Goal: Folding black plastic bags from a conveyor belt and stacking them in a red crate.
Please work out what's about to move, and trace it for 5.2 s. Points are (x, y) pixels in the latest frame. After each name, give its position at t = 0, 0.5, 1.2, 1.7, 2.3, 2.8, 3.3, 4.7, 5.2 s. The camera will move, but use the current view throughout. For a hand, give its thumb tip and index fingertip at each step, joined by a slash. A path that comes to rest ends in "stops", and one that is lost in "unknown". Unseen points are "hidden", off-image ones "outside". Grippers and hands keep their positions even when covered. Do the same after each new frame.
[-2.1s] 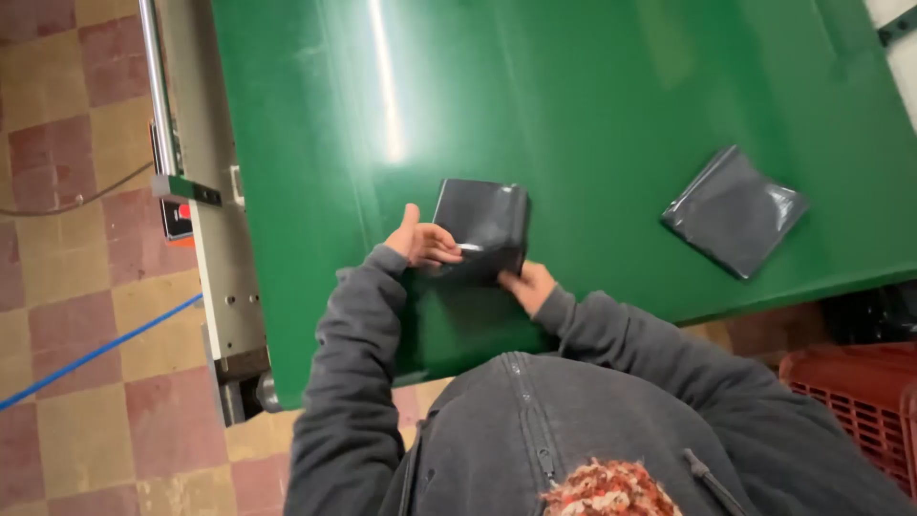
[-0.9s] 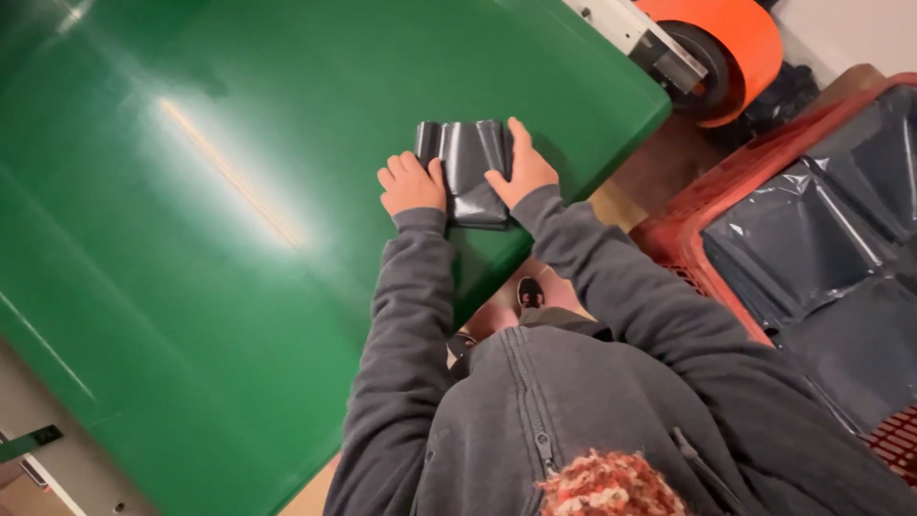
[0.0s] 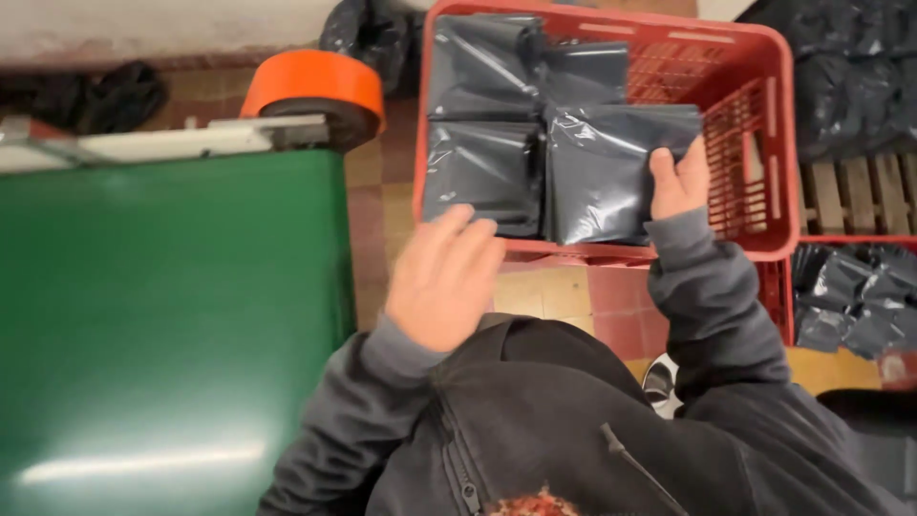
black plastic bag: (619, 175) (604, 174) outside outside outside outside hidden hidden hidden
black plastic bag: (619, 178) (592, 190) hidden hidden hidden hidden hidden hidden hidden
black plastic bag: hidden hidden outside outside outside outside outside (50, 473) (68, 463)
left hand: (488, 275)/(494, 239) (588, 211)/(608, 170) (225, 460)/(214, 449) outside (229, 469)/(158, 473) (203, 470)/(173, 470) outside outside/(75, 512) (161, 489)/(161, 482)
right hand: (655, 151)/(658, 126) (623, 162)/(648, 143) (273, 363)/(251, 348) (201, 340)/(183, 315) (169, 305)/(151, 267) (185, 302)/(192, 272) (9, 357)/(42, 376) (126, 359)/(105, 376) (173, 467)/(131, 490)

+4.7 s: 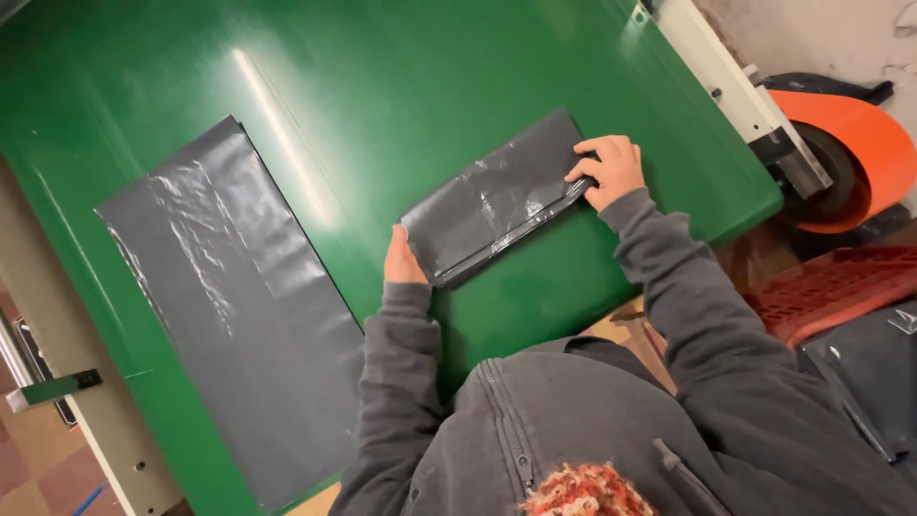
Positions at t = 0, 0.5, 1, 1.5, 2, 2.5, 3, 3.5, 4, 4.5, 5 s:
black plastic bag: (496, 198) (500, 203) (528, 194) (493, 239) stops
black plastic bag: (236, 308) (236, 308) (236, 308) (236, 308) (236, 308) (190, 424) (257, 334) (249, 329) (232, 385) (288, 414) (347, 345)
left hand: (393, 228)/(419, 214) (488, 280)/(486, 273) (485, 192)/(468, 196) (433, 360)/(386, 324) (347, 458)/(326, 452) outside/(261, 515) (140, 331)/(131, 326) (170, 321)/(125, 320) (160, 395)/(214, 360) (327, 434)/(327, 422) (321, 333)/(294, 334)
right hand: (588, 185)/(573, 181) (503, 276)/(476, 256) (562, 200)/(553, 199) (479, 331)/(465, 298) (384, 457)/(332, 439) (378, 435)/(351, 448) (258, 254)/(257, 242) (272, 246)/(265, 227) (327, 352)/(307, 356) (350, 434)/(324, 434) (389, 323)/(391, 328)

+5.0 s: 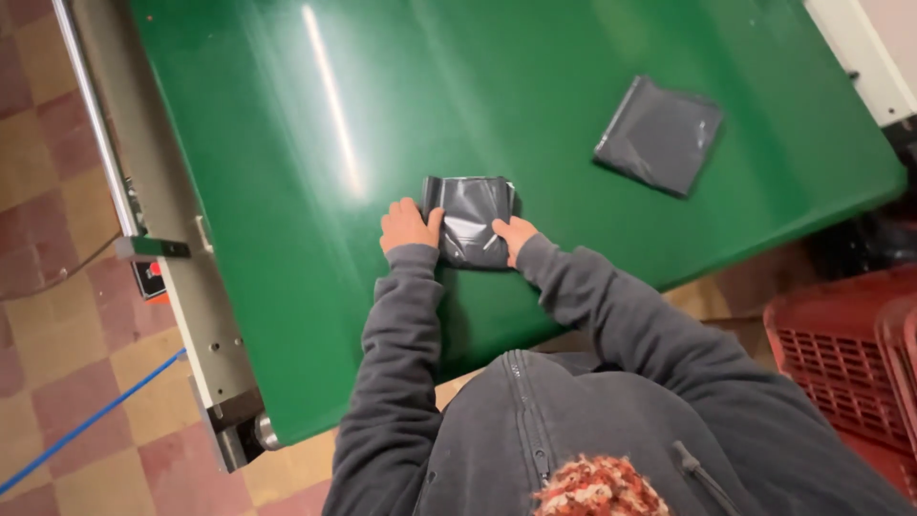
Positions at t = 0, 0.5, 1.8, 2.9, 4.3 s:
black plastic bag: (659, 136) (608, 141) outside outside hidden
black plastic bag: (471, 221) (600, 138) outside outside hidden
left hand: (443, 211)/(414, 212) (572, 114)/(545, 119) outside outside (622, 295)/(634, 282)
right hand: (493, 222)/(491, 231) (644, 116)/(678, 86) outside outside (722, 213)/(728, 213)

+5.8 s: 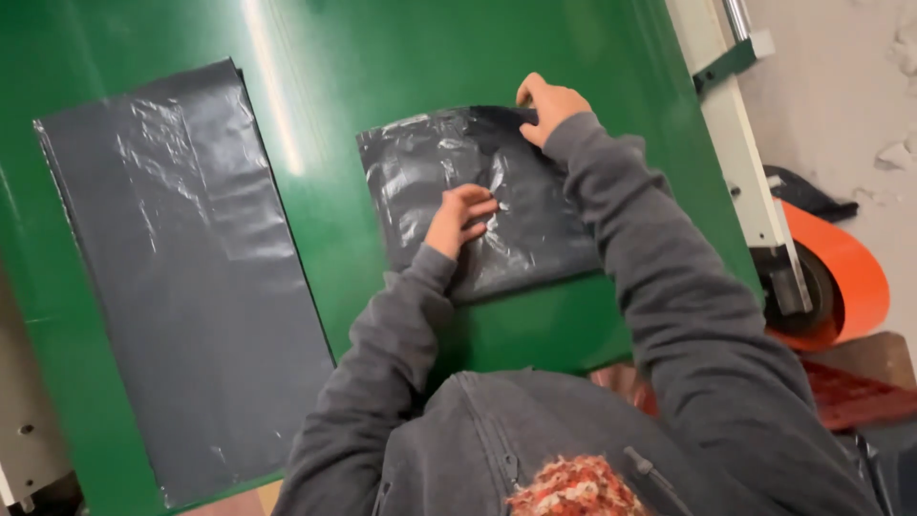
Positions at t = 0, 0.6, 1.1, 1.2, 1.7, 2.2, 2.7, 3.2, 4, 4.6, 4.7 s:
black plastic bag: (480, 204) (509, 250) (536, 276) (552, 286) (541, 288) (510, 350) stops
black plastic bag: (186, 280) (186, 280) (186, 280) (186, 280) (186, 280) (186, 280) (232, 331) (303, 340) (341, 290) (326, 317) (323, 320)
left hand: (449, 189)/(484, 190) (417, 245)/(394, 218) (482, 335)/(476, 322) (523, 328)/(506, 319) (504, 267)/(487, 262) (340, 494)/(306, 436) (290, 480)/(256, 456) (248, 506)/(243, 496) (211, 264)/(173, 256) (213, 342)/(206, 308) (257, 390)/(195, 347)
right hand: (521, 128)/(526, 101) (593, 261)/(586, 252) (501, 333)/(490, 303) (513, 339)/(500, 321) (572, 292)/(562, 276) (386, 468)/(352, 430) (338, 494)/(295, 462) (421, 434)/(410, 427) (348, 226)/(355, 192) (390, 342)/(377, 342) (396, 351)/(385, 346)

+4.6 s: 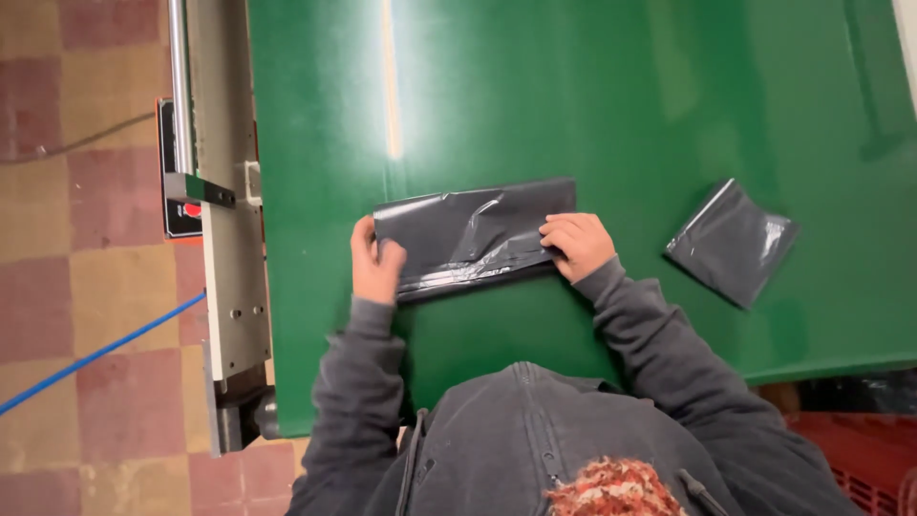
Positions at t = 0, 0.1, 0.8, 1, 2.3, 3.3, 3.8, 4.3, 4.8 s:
black plastic bag: (732, 241) (732, 241) (732, 241) (732, 241) (771, 235) outside hidden hidden hidden
black plastic bag: (476, 238) (483, 237) (520, 238) (553, 267) (737, 227) outside outside outside outside
black plastic bag: outside outside outside outside outside outside outside outside (680, 239)
left hand: (392, 243)/(377, 218) (439, 283)/(389, 235) (448, 303)/(453, 295) (505, 269)/(514, 278) (693, 205)/(675, 190) (728, 327)/(739, 305) (689, 358)/(693, 311) (641, 340)/(667, 306) (645, 349)/(664, 328)
right hand: (557, 247)/(549, 242) (560, 258)/(555, 248) (476, 305)/(464, 267) (526, 337)/(501, 314) (733, 216)/(798, 161) outside outside (782, 280)/(857, 267) (904, 310)/(872, 297)

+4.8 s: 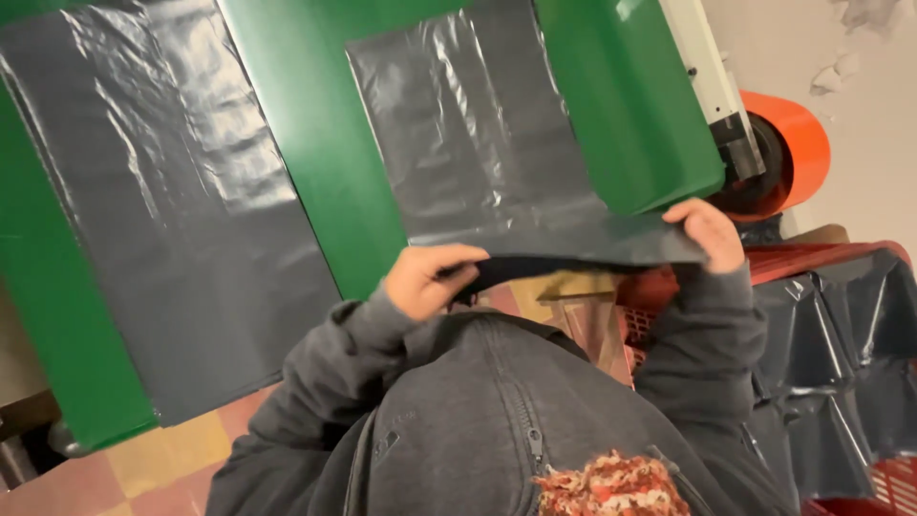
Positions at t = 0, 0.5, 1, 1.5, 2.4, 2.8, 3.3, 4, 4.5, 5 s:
black plastic bag: (487, 158) (464, 109) (475, 107) (493, 129) (505, 142) (514, 145) (490, 138) (490, 138) (490, 138) hidden
black plastic bag: (169, 201) (169, 201) (169, 201) (169, 201) (169, 201) (169, 201) (169, 201) (189, 218) (296, 156) (293, 164)
left hand: (467, 279)/(484, 255) (381, 51)/(368, 46) (393, 40)/(365, 25) (380, 97)/(442, 97) (499, 169)/(488, 174) (479, 130)/(467, 134) (381, 237)/(341, 201) (224, 383)/(190, 352) (128, 151)/(115, 153) (133, 132)/(111, 127)
right hand: (691, 218)/(670, 212) outside/(520, 30) (506, 31)/outside (561, 87)/(559, 82) (514, 203)/(485, 197) (546, 160)/(539, 155) (472, 195)/(475, 180) (292, 296)/(271, 300) (327, 92)/(322, 74) (272, 71)/(262, 35)

